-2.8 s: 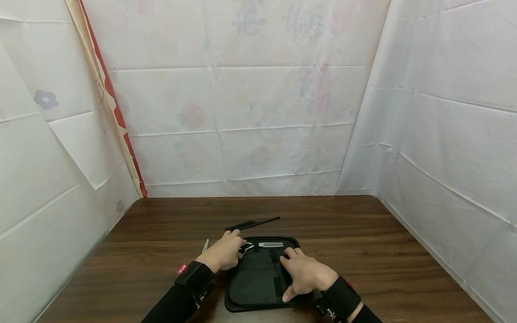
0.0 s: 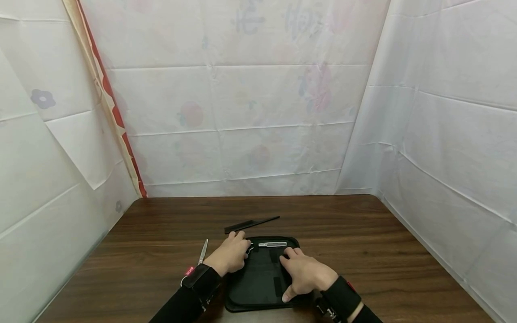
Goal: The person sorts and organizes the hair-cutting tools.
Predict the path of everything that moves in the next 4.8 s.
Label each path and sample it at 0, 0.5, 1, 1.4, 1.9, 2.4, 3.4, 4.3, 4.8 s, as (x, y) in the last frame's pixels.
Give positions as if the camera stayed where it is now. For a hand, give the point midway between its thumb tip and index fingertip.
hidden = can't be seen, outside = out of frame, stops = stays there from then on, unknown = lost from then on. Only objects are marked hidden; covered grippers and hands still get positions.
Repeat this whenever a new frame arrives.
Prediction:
left hand: (242, 253) (243, 254) (243, 254) (243, 257) (244, 256) (244, 256) (244, 252) (225, 246) (208, 251)

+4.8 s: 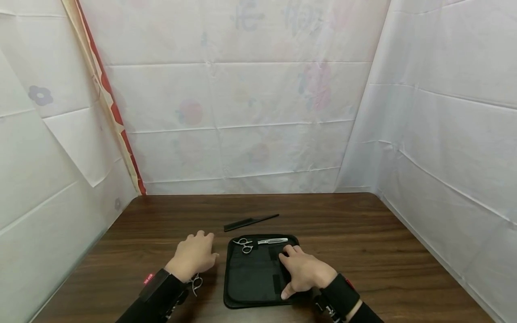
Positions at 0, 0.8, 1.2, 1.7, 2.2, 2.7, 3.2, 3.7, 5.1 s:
silver pointed hair-cutting scissors: (196, 281) (201, 258) (204, 260) (209, 260) (212, 260) (217, 261) (215, 261) (216, 259) (247, 237)
left hand: (207, 248) (195, 279) (193, 278) (195, 276) (198, 272) (201, 271) (201, 271) (201, 273) (237, 245)

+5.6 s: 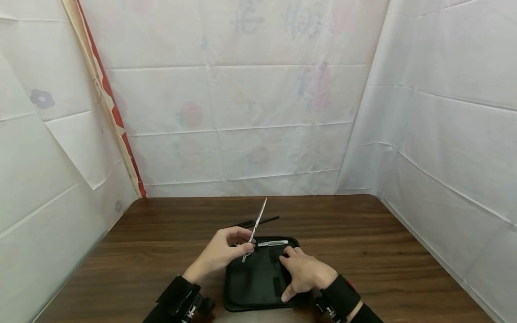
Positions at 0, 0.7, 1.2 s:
right hand: (272, 279) (272, 276) (270, 258)

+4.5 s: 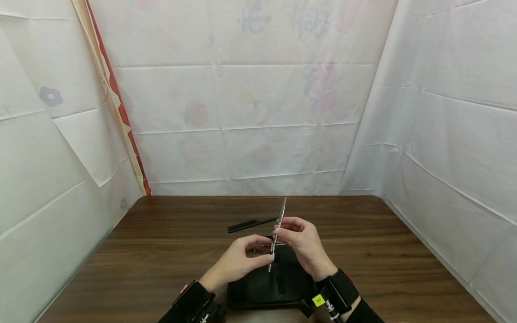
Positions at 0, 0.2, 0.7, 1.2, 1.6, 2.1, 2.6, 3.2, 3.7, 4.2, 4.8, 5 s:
left hand: (266, 250) (261, 250) (248, 253) (245, 269) stops
right hand: (271, 227) (271, 226) (272, 227) (273, 227) (273, 228) (273, 228) (272, 228) (273, 232) (271, 240) (274, 243) (276, 245) (277, 246)

